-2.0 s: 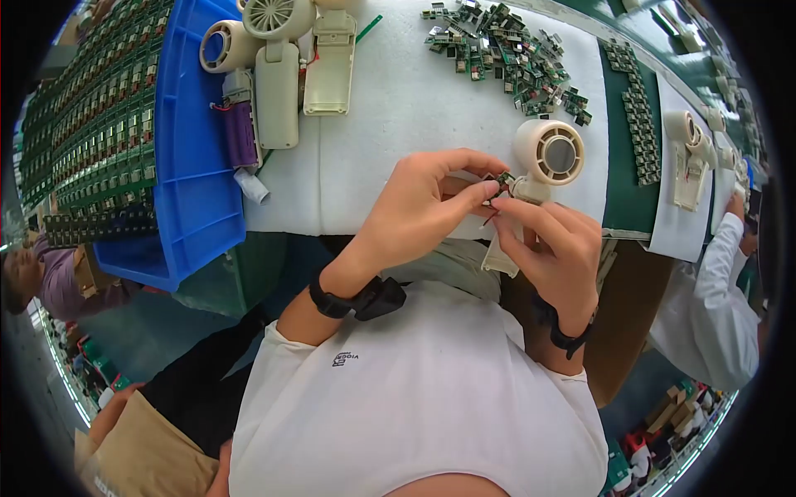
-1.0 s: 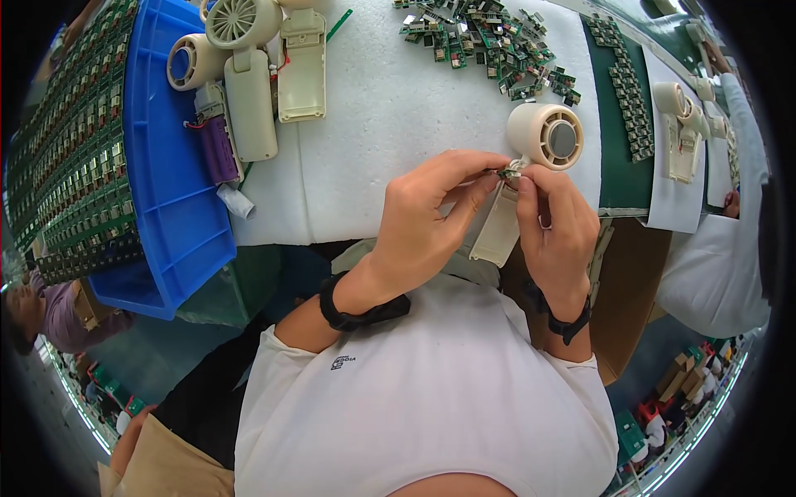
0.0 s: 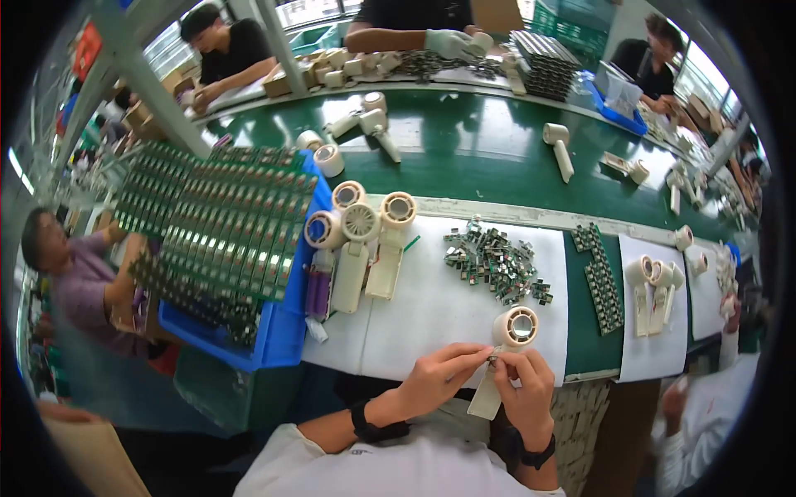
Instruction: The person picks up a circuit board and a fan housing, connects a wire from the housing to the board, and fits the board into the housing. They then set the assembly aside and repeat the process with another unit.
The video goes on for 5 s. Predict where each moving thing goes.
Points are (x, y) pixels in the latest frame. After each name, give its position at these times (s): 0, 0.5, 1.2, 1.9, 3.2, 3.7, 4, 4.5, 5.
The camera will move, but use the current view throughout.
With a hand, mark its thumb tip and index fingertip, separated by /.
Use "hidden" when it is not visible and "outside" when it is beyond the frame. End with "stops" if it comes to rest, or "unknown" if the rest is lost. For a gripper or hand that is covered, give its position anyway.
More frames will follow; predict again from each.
cream fan housing: (504, 354) (498, 368) (498, 356) (547, 367) (355, 141) stops
cream fan housing: (560, 148) (560, 148) (560, 148) (560, 148) (519, 133) (527, 177) (531, 218) (529, 323) (518, 353)
small green circuit board: (493, 360) (484, 355) (472, 348) (556, 339) hidden hidden hidden hidden hidden
left hand: (475, 365)/(491, 349) (486, 359)/(496, 343) (261, 273)/(231, 246) (443, 317)/(433, 298) (488, 294)/(487, 280) (472, 286)/(473, 275) (479, 291)/(478, 275) (484, 295)/(486, 279) (471, 306)/(476, 286)
right hand: (497, 366)/(500, 359) (498, 346)/(500, 344) (481, 352)/(481, 340) (564, 339)/(555, 326) (528, 141)/(543, 132) unknown

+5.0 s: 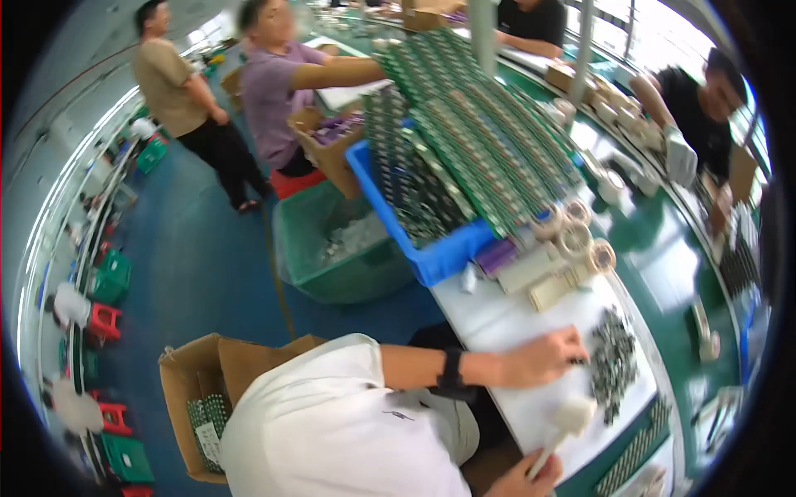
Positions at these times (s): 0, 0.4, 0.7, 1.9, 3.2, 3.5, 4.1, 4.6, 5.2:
cream fan housing: (561, 432) (551, 406) (550, 408) (560, 393) (559, 385) (557, 387) stops
small green circuit board: (577, 360) (552, 353) (538, 386) (519, 392) (519, 384) (524, 361) (536, 382) (532, 388) (536, 380)
left hand: (566, 369)/(584, 359) (549, 366)/(556, 352) (530, 393)/(541, 379) (510, 406)/(523, 400) (509, 391)/(529, 380) (512, 374)/(533, 362) (521, 379)/(542, 375) (518, 385)/(539, 384) (523, 380)/(545, 376)
right hand: (537, 447)/(556, 454) (523, 422)/(528, 423) (517, 421)/(525, 424) (543, 400)/(558, 391) (532, 390)/(541, 382) (535, 387)/(540, 380) (533, 394)/(539, 390) (531, 400)/(536, 393) (531, 393)/(542, 384)

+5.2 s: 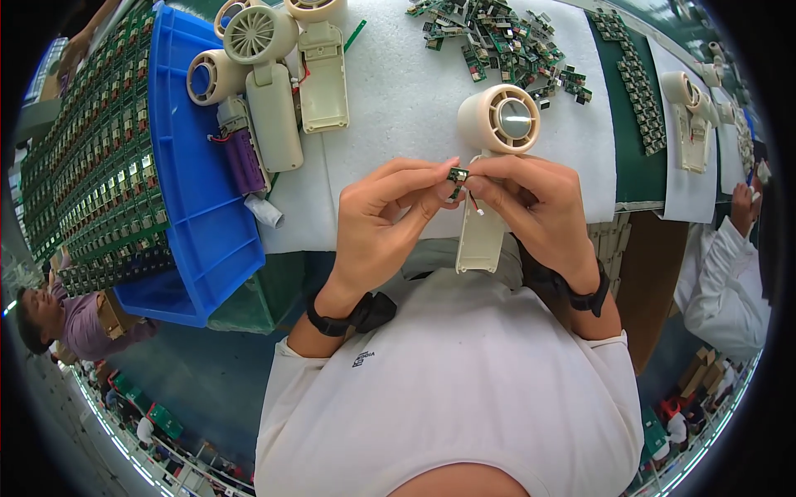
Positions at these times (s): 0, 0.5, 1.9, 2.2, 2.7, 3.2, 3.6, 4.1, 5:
cream fan housing: (491, 168) (495, 166) (494, 168) (496, 172) (496, 176) (523, 187) outside outside outside
cream fan housing: hidden hidden hidden hidden hidden hidden hidden outside (557, 198)
small green circuit board: (458, 176) (464, 173) (468, 182) (470, 187) (475, 190) (485, 211) outside outside outside
small green circuit board: hidden hidden hidden hidden hidden hidden hidden (446, 60) (495, 199)
left hand: (445, 196)/(459, 164) (448, 194)/(458, 163) (447, 200)/(466, 172) (448, 205)/(469, 177) (456, 204)/(476, 183) (454, 193)/(466, 154) (433, 58)/(412, 17) (449, 70)/(441, 54) (486, 203)/(498, 183)
right hand: (473, 190)/(470, 169) (473, 213)/(466, 200) (484, 190)/(487, 181) (486, 194)/(488, 183) (488, 201)/(488, 187) (505, 162)/(474, 89) outside outside (529, 228)/(544, 224)

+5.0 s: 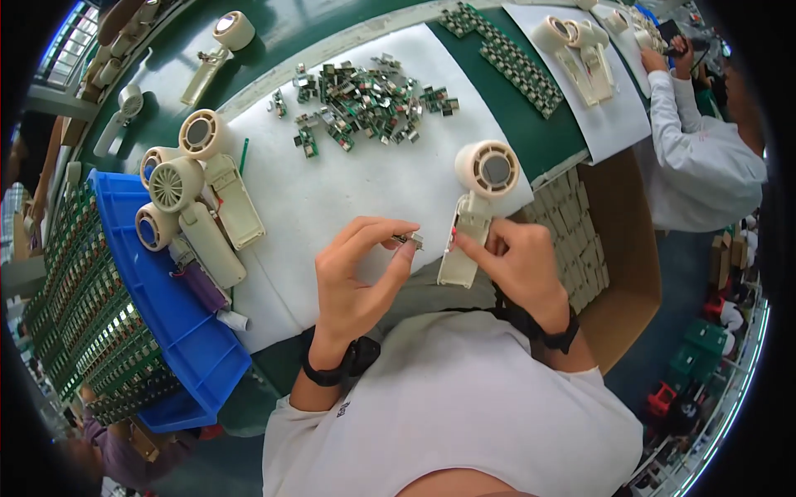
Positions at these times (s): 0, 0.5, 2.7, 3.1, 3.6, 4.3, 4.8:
cream fan housing: (475, 207) (474, 202) (447, 227) (446, 235) (445, 233) (445, 230) (455, 229)
small green circuit board: (409, 240) (428, 268) (423, 234) (429, 231) (434, 227) (433, 221) (430, 228)
left hand: (403, 247)/(405, 226) (426, 282)/(431, 261) (407, 248)/(416, 221) (407, 246)/(418, 217) stops
right hand: (464, 246)/(478, 235) (466, 230)/(449, 216) (438, 236)/(437, 228) (442, 237)/(441, 224) (450, 223)/(445, 217) (442, 237)/(437, 228) (455, 268)/(438, 266)

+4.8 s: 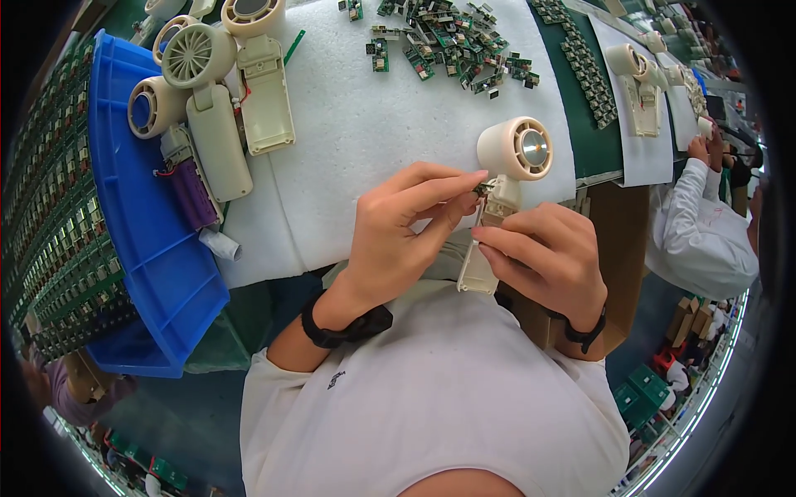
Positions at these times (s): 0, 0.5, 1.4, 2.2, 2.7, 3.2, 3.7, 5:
cream fan housing: (500, 199) (503, 199) (496, 189) outside outside stops
cream fan housing: hidden hidden outside outside outside (529, 185) stops
small green circuit board: hidden hidden hidden (377, 65) (427, 145) (458, 194) (477, 238) hidden
left hand: (457, 204)/(482, 173) (454, 206)/(484, 178) (453, 208)/(475, 182) (391, 76)/(366, 61) (408, 151)/(429, 127) (462, 217)/(473, 185) (466, 252)/(487, 234) (480, 233)/(506, 217)
right hand: (492, 239)/(482, 232) (500, 200)/(501, 187) (485, 198)/(488, 192) outside outside (530, 222)/(513, 223) (510, 203)/(502, 176) (500, 185)/(500, 170)

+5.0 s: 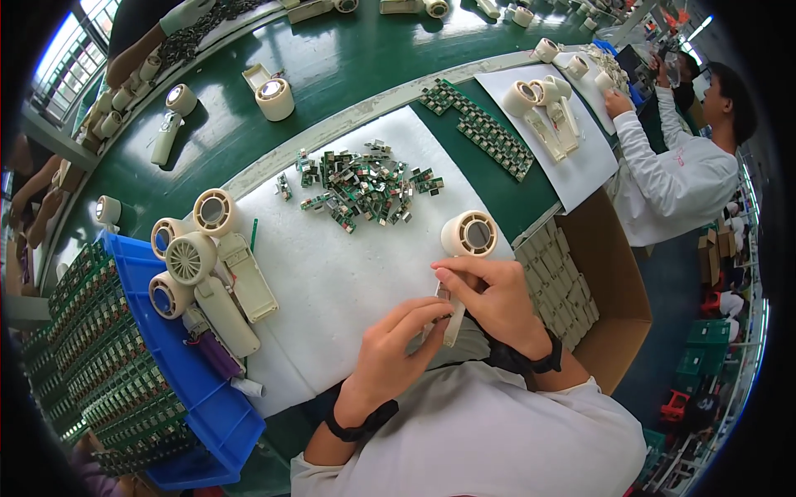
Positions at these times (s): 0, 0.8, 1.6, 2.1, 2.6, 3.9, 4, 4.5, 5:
cream fan housing: (463, 270) (455, 275) (455, 272) (459, 277) (458, 275) (455, 274) (455, 271) (455, 269) (382, 149)
left hand: (439, 324)/(450, 306) (420, 293)/(422, 266) (424, 287)/(431, 264) (428, 295)/(430, 266) (428, 295)/(432, 269) (425, 291)/(430, 268) (426, 289)/(432, 265) (426, 301)/(440, 281) (323, 204)/(310, 180)
right hand: (444, 279)/(440, 267) (444, 285)/(441, 278) (447, 287)/(444, 277) (456, 307)/(446, 298) (460, 264)/(455, 252) (454, 277)/(451, 268) (454, 273)/(449, 266) (447, 292)/(446, 279) (381, 119)/(357, 81)

